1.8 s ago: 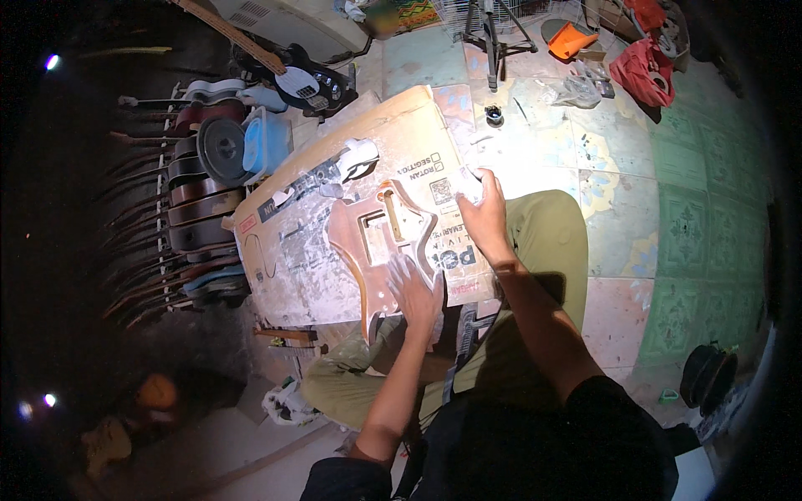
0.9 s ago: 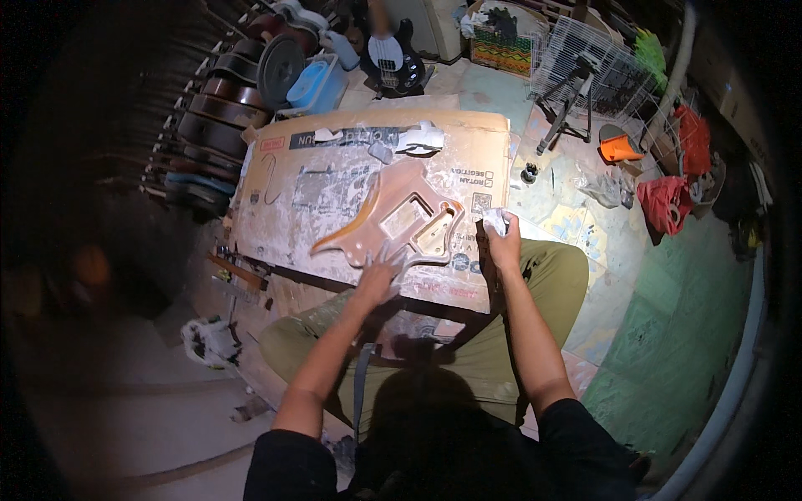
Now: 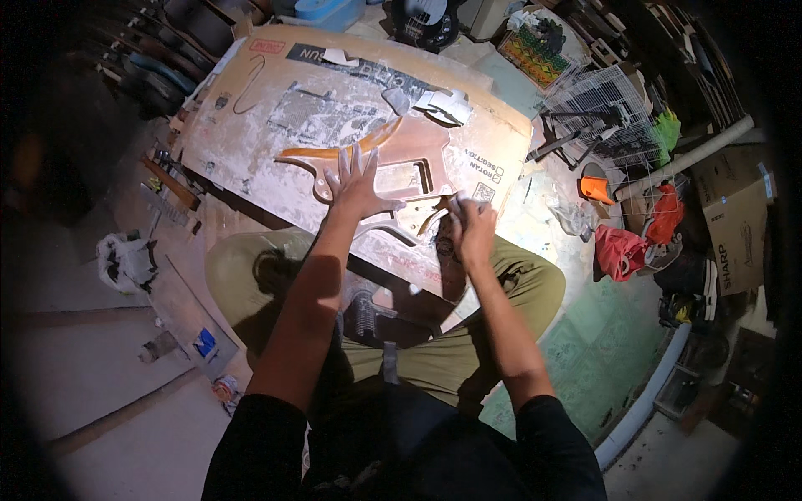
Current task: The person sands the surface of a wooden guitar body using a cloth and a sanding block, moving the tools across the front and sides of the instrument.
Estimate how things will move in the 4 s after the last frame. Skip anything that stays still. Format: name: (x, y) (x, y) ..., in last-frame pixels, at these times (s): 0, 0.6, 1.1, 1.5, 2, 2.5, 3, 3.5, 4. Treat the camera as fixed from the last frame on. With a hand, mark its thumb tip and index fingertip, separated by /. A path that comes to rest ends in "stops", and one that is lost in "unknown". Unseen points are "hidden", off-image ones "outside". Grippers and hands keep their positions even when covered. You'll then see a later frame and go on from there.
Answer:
grey-white sanding block: (461, 203) (465, 198) (429, 242) (441, 222) (445, 231) (445, 226) (441, 229) (447, 219) (426, 242)
right hand: (457, 215)/(462, 201) (459, 219)/(461, 213) (431, 258)/(426, 246) (444, 234)/(444, 219) (442, 235)/(449, 229) (439, 239)/(444, 232) (438, 242)/(446, 235) (441, 236)/(450, 223) (427, 248)/(440, 242)

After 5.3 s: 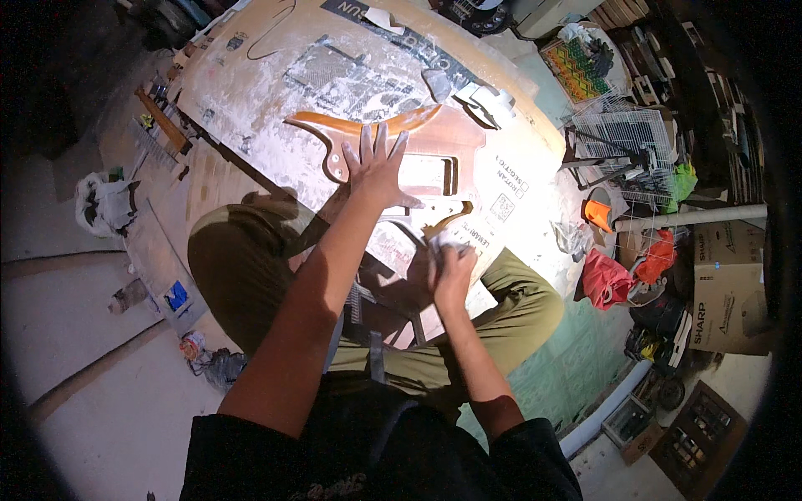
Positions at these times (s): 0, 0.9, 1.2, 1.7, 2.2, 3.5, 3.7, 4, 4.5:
wooden guitar body: (409, 169) (399, 164) (395, 162) (392, 158) (399, 153) stops
grey-white sanding block: (444, 243) (502, 223) (505, 223) (477, 212) (460, 228) (450, 225) (452, 211) (448, 212) (438, 242)
left hand: (413, 206)/(402, 133) (449, 248)/(449, 209) (387, 219)/(363, 175) (361, 219)/(342, 185) (331, 192)/(335, 162) unknown
right hand: (436, 257)/(442, 244) (494, 225)/(510, 219) (497, 221)/(512, 217) (469, 212)/(481, 203) (453, 233)/(464, 223) (448, 244)/(449, 231) (449, 230)/(454, 217) (446, 230)/(450, 218) (433, 260)/(432, 245)

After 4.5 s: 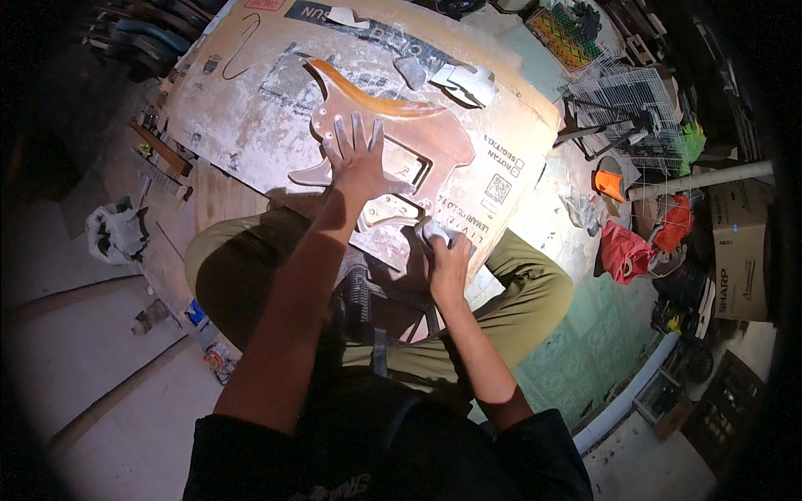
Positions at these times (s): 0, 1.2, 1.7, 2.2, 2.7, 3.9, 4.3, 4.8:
grey-white sanding block: (435, 232) (438, 209) (441, 197) (440, 226) (444, 197) (479, 227) (486, 227) (465, 219)
right hand: (432, 250)/(428, 236) (437, 228)/(440, 213) (438, 214)/(443, 201) (434, 244)/(440, 231) (442, 216)/(444, 203) (470, 231)/(487, 220) (478, 227)/(492, 219) (458, 222)/(467, 212)

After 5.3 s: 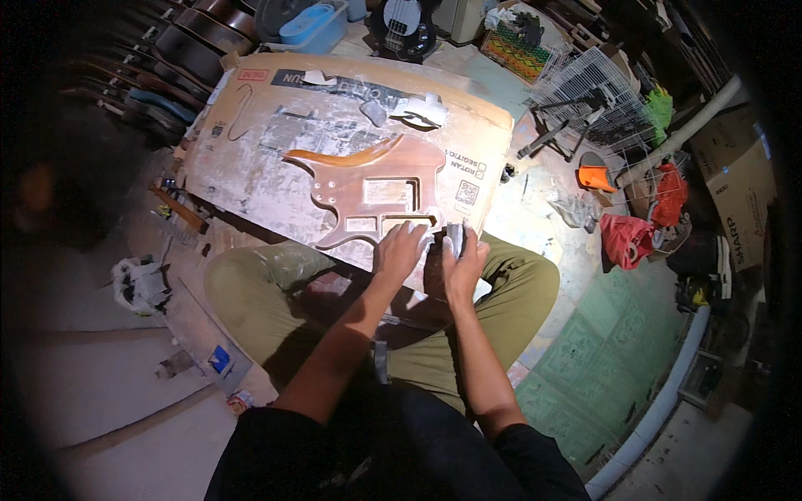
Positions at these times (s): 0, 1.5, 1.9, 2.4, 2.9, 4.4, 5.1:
wooden guitar body: (376, 192) (373, 194) (378, 197) (377, 192) (374, 192) (362, 207) (361, 221)
grey-white sanding block: (456, 237) (448, 224) (450, 244) (482, 253) (477, 245) (464, 240) (409, 250)
left hand: (422, 241)/(421, 228) (420, 248)/(425, 238) (420, 252)/(425, 238) (416, 251)/(437, 238) (411, 238)/(420, 227) (344, 224)/(304, 194) (354, 210)/(327, 171)
right hand: (448, 243)/(467, 225) (439, 232)/(450, 222) (442, 250)/(453, 242) (473, 255)/(492, 249) (467, 245)/(485, 241) (457, 242)/(469, 235) (413, 261)/(422, 236)

